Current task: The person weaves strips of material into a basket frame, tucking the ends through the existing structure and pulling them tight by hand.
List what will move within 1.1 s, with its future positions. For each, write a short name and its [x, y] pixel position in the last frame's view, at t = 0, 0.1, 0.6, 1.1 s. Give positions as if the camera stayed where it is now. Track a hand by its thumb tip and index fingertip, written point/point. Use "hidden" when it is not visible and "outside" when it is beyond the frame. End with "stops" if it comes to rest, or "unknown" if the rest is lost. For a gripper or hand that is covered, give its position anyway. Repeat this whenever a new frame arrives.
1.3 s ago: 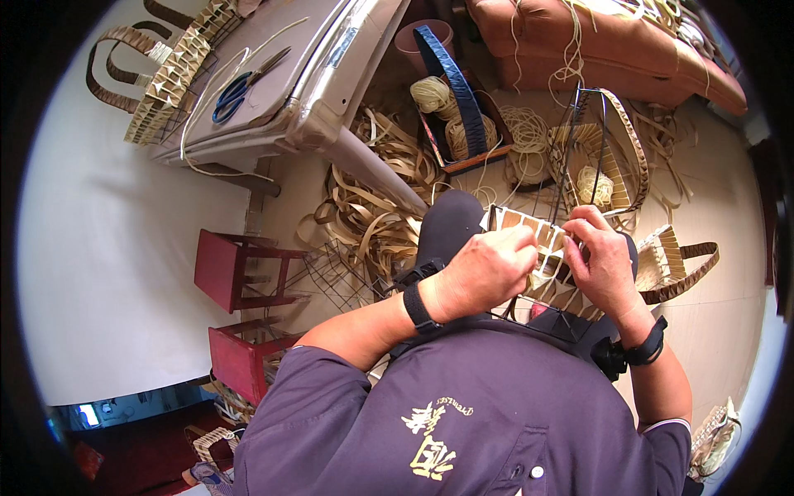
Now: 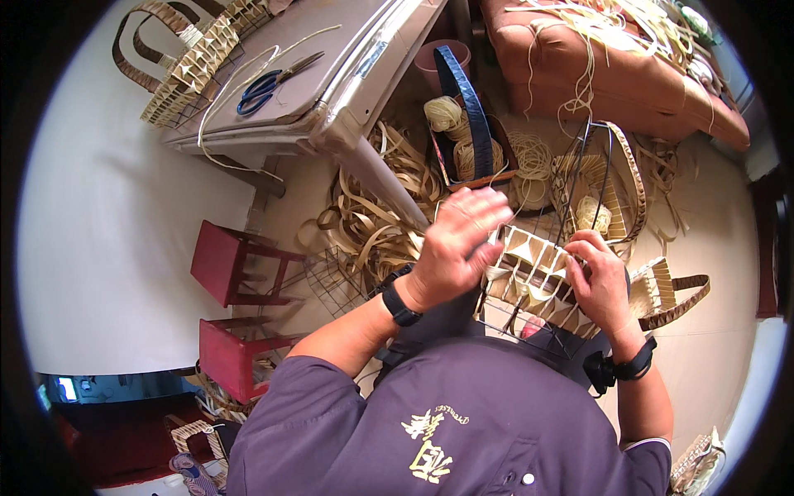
partly woven wire-frame basket: [540, 278] [537, 277] [549, 276] [571, 289]
left hand: [515, 266]/[519, 232] [499, 235]/[495, 195] [492, 219]/[500, 198] [494, 213]/[500, 209]
right hand: [580, 263]/[579, 257] [582, 264]/[579, 255] [610, 252]/[619, 217] [688, 305]/[684, 290]

